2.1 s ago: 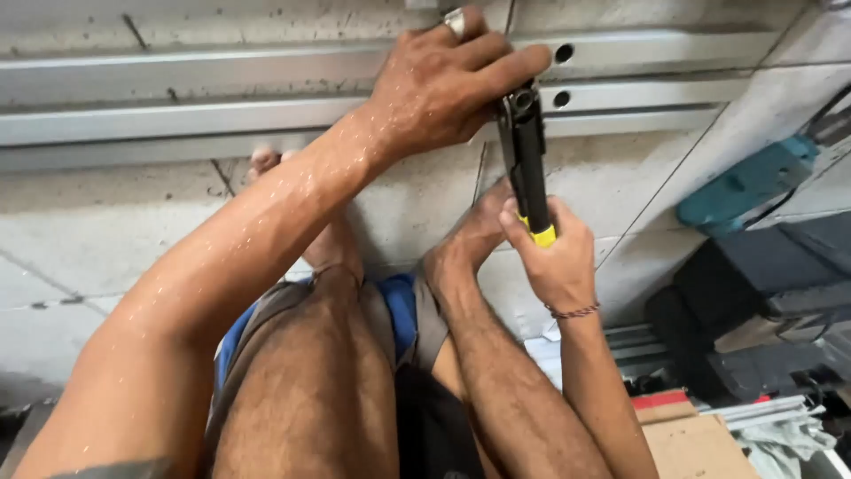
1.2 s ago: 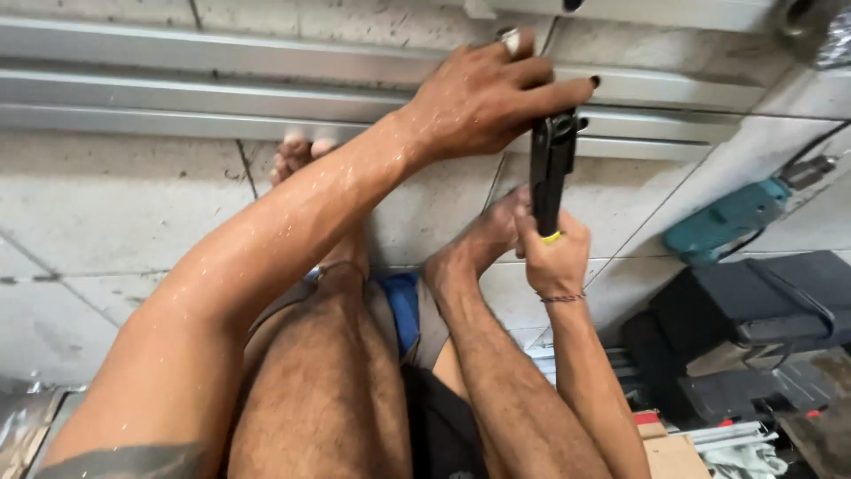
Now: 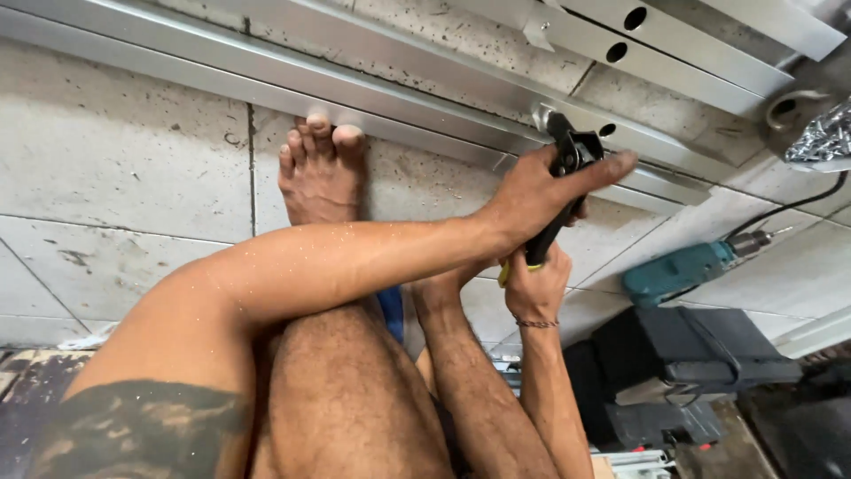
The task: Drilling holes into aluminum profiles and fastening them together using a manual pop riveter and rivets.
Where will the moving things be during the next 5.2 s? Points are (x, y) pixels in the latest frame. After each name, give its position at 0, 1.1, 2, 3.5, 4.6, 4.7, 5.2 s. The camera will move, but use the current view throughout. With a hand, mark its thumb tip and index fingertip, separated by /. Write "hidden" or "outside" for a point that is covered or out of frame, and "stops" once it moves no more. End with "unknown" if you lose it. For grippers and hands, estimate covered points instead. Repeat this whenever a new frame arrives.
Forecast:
black pop riveter with yellow grips: (558, 193) (557, 197) (799, 295) (719, 371) (771, 449) (781, 457) (764, 384)
left hand: (633, 162)/(596, 187) (619, 141)/(580, 199) outside/(805, 240) (567, 183)/(595, 192) (842, 241)/outside outside outside
right hand: (516, 242)/(518, 260) (502, 259)/(498, 268) (683, 347)/(666, 336) (627, 389)/(673, 398) outside/(707, 422) outside/(704, 440) (779, 415)/(714, 372)

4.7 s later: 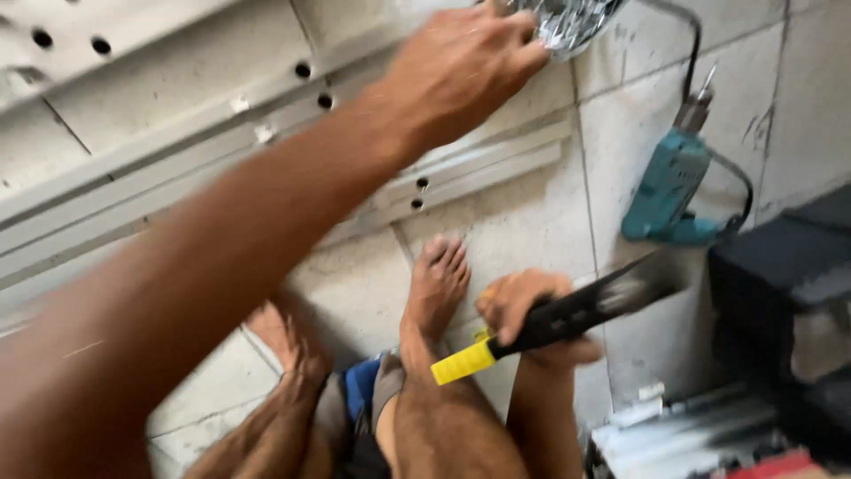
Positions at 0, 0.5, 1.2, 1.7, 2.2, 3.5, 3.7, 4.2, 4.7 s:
black pop riveter with yellow grips: (578, 311) (622, 246) (630, 234) (670, 175) (643, 164) (584, 196) (560, 210) (673, 207) (666, 219)
silver pop rivet: hidden hidden hidden (669, 13) (601, 31) (565, 38) (659, 77) (588, 48) (566, 142)
left hand: (519, 65)/(530, 56) (565, 20)/(560, 28) outside (659, 6)/outside (582, 9)/(577, 24) (555, 24)/(574, 27) (654, 55)/(638, 67) (575, 22)/(573, 40) (550, 125)/(542, 134)
right hand: (593, 358)/(502, 340) (636, 268)/(563, 268) (626, 253)/(563, 246) (647, 170)/(594, 178) (619, 170)/(564, 183) (574, 214)/(524, 226) (566, 222)/(549, 226) (705, 224)/(619, 242) (682, 242)/(597, 256)

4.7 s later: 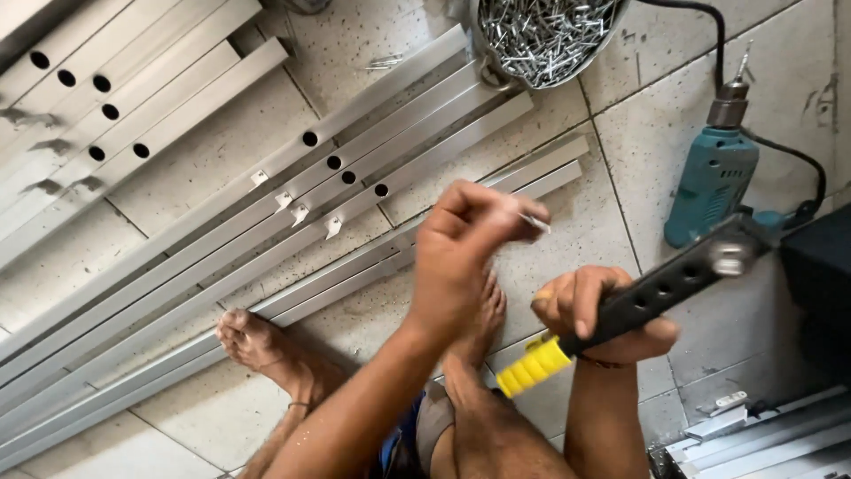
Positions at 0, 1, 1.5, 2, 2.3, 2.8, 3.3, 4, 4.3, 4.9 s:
black pop riveter with yellow grips: (652, 295) (498, 260) (514, 235) (509, 268) (503, 268) (478, 274) (485, 283) (485, 283) (474, 278) (472, 280)
silver pop rivet: (535, 222) hidden hidden (414, 196) (413, 208) (386, 217) (390, 222) (383, 219) (368, 218) (369, 217)
left hand: (515, 207)/(511, 216) (584, 267)/(541, 170) (428, 137)/(451, 125) (410, 206)/(438, 171) (415, 221)/(441, 187) (394, 232)/(412, 198) (393, 235)/(414, 203) (382, 231)/(408, 201) (367, 231)/(395, 200) (367, 232)/(391, 197)
right hand: (665, 328)/(587, 331) (435, 437)/(452, 451) (530, 337)/(606, 302) (478, 390)/(457, 428) (503, 392)/(515, 453) (487, 424)/(513, 406) unknown

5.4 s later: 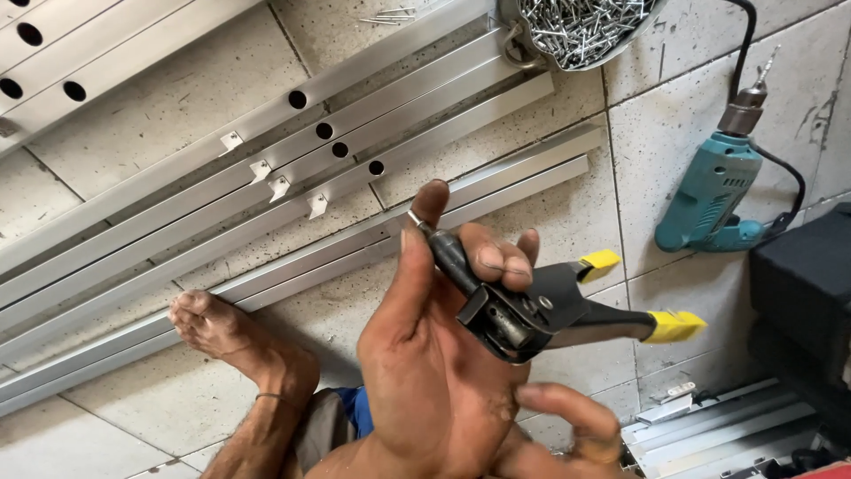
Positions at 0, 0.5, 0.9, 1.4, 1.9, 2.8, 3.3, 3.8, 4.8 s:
black pop riveter with yellow grips: (548, 309) (529, 322) (512, 321) (532, 332) (524, 348) (473, 273) (552, 319) (529, 312) (504, 304)
aluminum profile with hole: (266, 273) (266, 273) (266, 273) (266, 273) (266, 273) (266, 273) (266, 273) (266, 273) (298, 252)
silver pop rivet: (415, 218) (401, 224) (394, 230) (410, 232) (388, 245) hidden hidden hidden (461, 245)
left hand: (410, 239)/(446, 194) (399, 242)/(441, 200) (399, 248)/(434, 205) (409, 252)/(448, 209) (395, 273)/(432, 221) (489, 261)/(541, 201) (663, 427)/(718, 242) (553, 274)/(571, 266) (406, 211)/(394, 209)
right hand: (508, 444)/outside (496, 420)/(505, 408) (485, 422)/(505, 436) (532, 418)/(522, 409) (522, 443)/(513, 444) (484, 454)/(493, 450) unknown

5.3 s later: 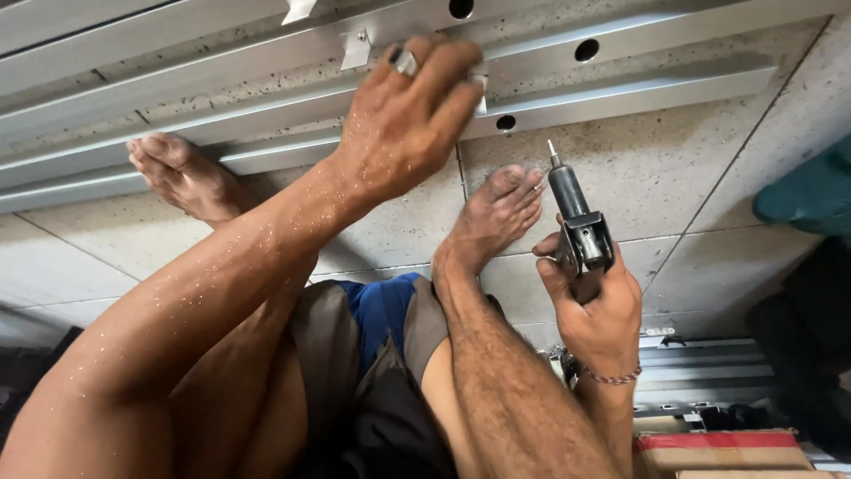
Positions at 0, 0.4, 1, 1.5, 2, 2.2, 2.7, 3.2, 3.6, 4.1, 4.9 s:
black pop riveter with yellow grips: (585, 246) (590, 238) (558, 223) (531, 179) (505, 181) (501, 177) (521, 156) (474, 147) (495, 144) (501, 134) (499, 154)
silver pop rivet: (551, 148) (556, 136) (517, 126) hidden hidden hidden hidden hidden hidden hidden hidden
left hand: (463, 83)/(468, 84) (497, 213)/(505, 174) (452, 82)/(475, 60) (437, 73)/(468, 45) (442, 76)/(463, 51) (430, 81)/(452, 51) (389, 189)/(459, 145) (415, 105)/(481, 143) (457, 97)/(474, 142) (415, 91)/(438, 151) (468, 89)/(482, 146)
right hand: (540, 263)/(564, 226) (539, 251)/(558, 212) (519, 243)/(540, 200) (501, 213)/(533, 181) (475, 207)/(521, 192) (471, 208)/(520, 200) (506, 200)/(546, 172) (535, 229)/(571, 174) (568, 240)/(592, 200) (546, 251)/(562, 238) (513, 288)/(543, 279)

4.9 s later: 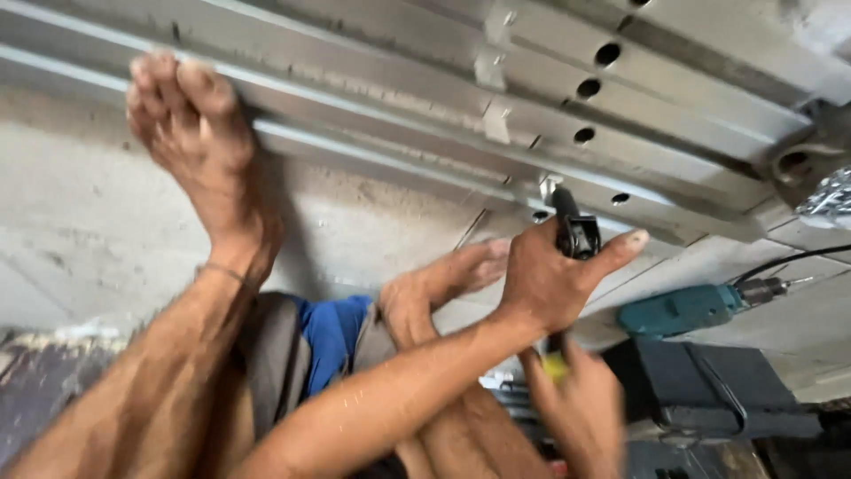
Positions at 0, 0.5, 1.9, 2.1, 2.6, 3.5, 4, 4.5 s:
black pop riveter with yellow grips: (572, 259) (565, 251) (678, 370) outside (570, 325) (593, 315) stops
aluminum profile with hole: (346, 126) (346, 126) (346, 126) (346, 126) (367, 109) (381, 132) (416, 141) (433, 162)
small aluminum angle bracket: (549, 186) (549, 186) (549, 186) (549, 186) (560, 199) (558, 199) (572, 200) (569, 204)
left hand: (643, 244)/(588, 261) (634, 238)/(583, 255) (822, 409)/(698, 376) (817, 474)/(731, 396) (590, 214)/(605, 207) (583, 187)/(585, 185) (585, 179)/(596, 187) (495, 232)/(503, 219)
right hand: (514, 352)/(533, 349) (526, 333)/(531, 330) (558, 432)/(560, 426) (578, 447)/(553, 450) (515, 337)/(504, 347) (588, 208)/(592, 220) (583, 196)/(589, 212) (532, 277)/(549, 268)

